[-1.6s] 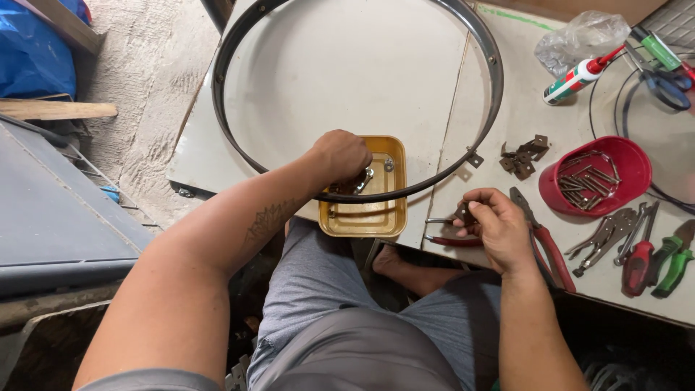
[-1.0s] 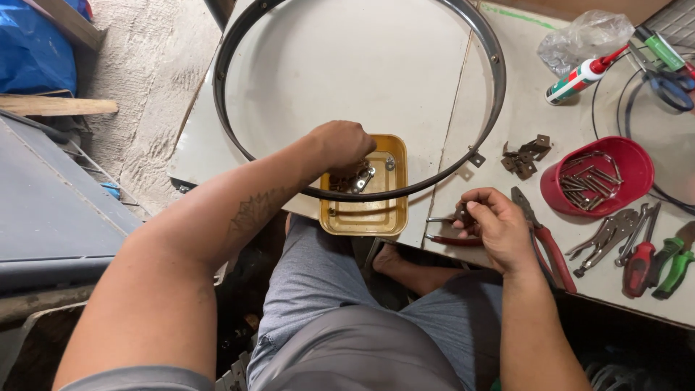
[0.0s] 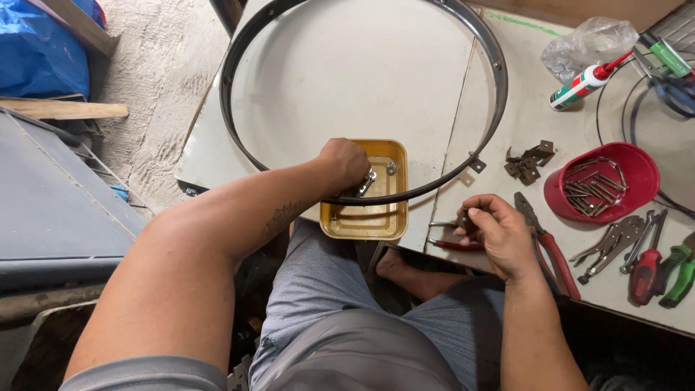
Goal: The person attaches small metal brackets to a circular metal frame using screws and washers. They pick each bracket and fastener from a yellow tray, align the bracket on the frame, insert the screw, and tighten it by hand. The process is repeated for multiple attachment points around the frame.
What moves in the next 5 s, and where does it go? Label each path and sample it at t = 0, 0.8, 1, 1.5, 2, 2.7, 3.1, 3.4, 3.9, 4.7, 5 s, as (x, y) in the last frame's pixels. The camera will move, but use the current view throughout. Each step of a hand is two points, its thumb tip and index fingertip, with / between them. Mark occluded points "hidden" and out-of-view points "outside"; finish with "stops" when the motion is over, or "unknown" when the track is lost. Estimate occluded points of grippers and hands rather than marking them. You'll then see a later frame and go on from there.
small metal angle bracket: (467, 220) (466, 222) (466, 222) (465, 223) (432, 205) (414, 219) (407, 216) (403, 215) (392, 217) (360, 221) (367, 212)
left hand: (354, 170)/(348, 173) (352, 162)/(344, 159) (352, 168)/(344, 164) (351, 165)/(344, 167) (429, 219)/(412, 216) (409, 216)/(420, 212) (402, 216)/(412, 207) (401, 211)/(408, 207) (387, 217)/(387, 210) (354, 215)/(360, 211) (360, 209)/(364, 211)
right hand: (471, 210)/(465, 205) (471, 213)/(465, 207) (470, 213)/(465, 207) (470, 213)/(464, 207) (443, 202)/(439, 194) (418, 212)/(414, 202) (414, 211)/(413, 203) (409, 212)/(407, 205) (395, 216)/(396, 209) (435, 198)/(428, 193) (426, 205)/(420, 200)

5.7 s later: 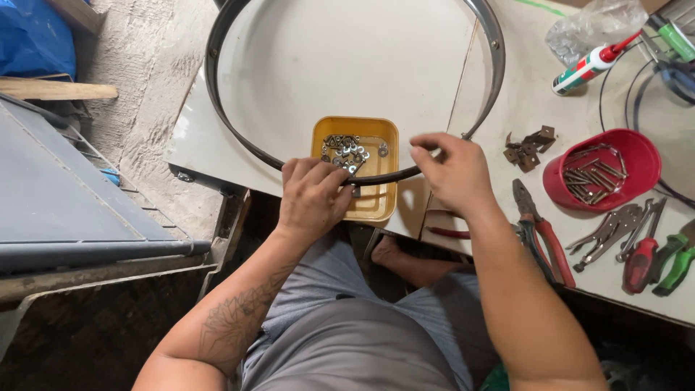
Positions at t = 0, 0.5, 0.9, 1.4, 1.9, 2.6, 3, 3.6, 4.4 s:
right hand: (414, 149)/(412, 142) (374, 144)/(375, 149) (357, 156)/(364, 152) (364, 157)/(369, 157) (362, 163)/(364, 156) (366, 174)/(357, 179) (356, 157)/(352, 157) (352, 167)/(350, 160) (356, 172)/(355, 169)

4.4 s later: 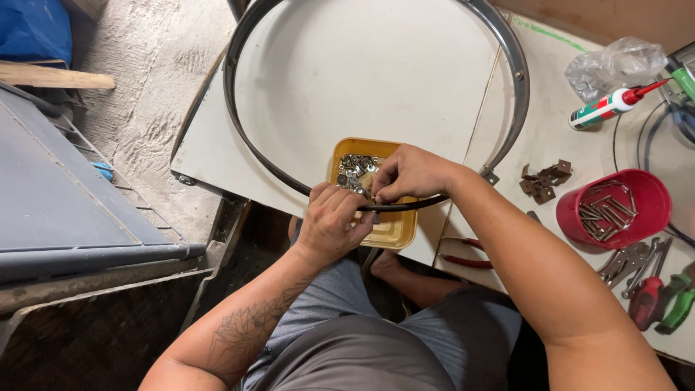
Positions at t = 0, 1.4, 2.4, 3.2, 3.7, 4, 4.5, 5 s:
right hand: (376, 197)/(375, 194) (378, 200)/(368, 192) (372, 198)/(365, 200) (374, 200)/(365, 192) (369, 199)/(371, 200) (369, 199)/(381, 204) (373, 186)/(363, 186) (377, 193)/(358, 187)

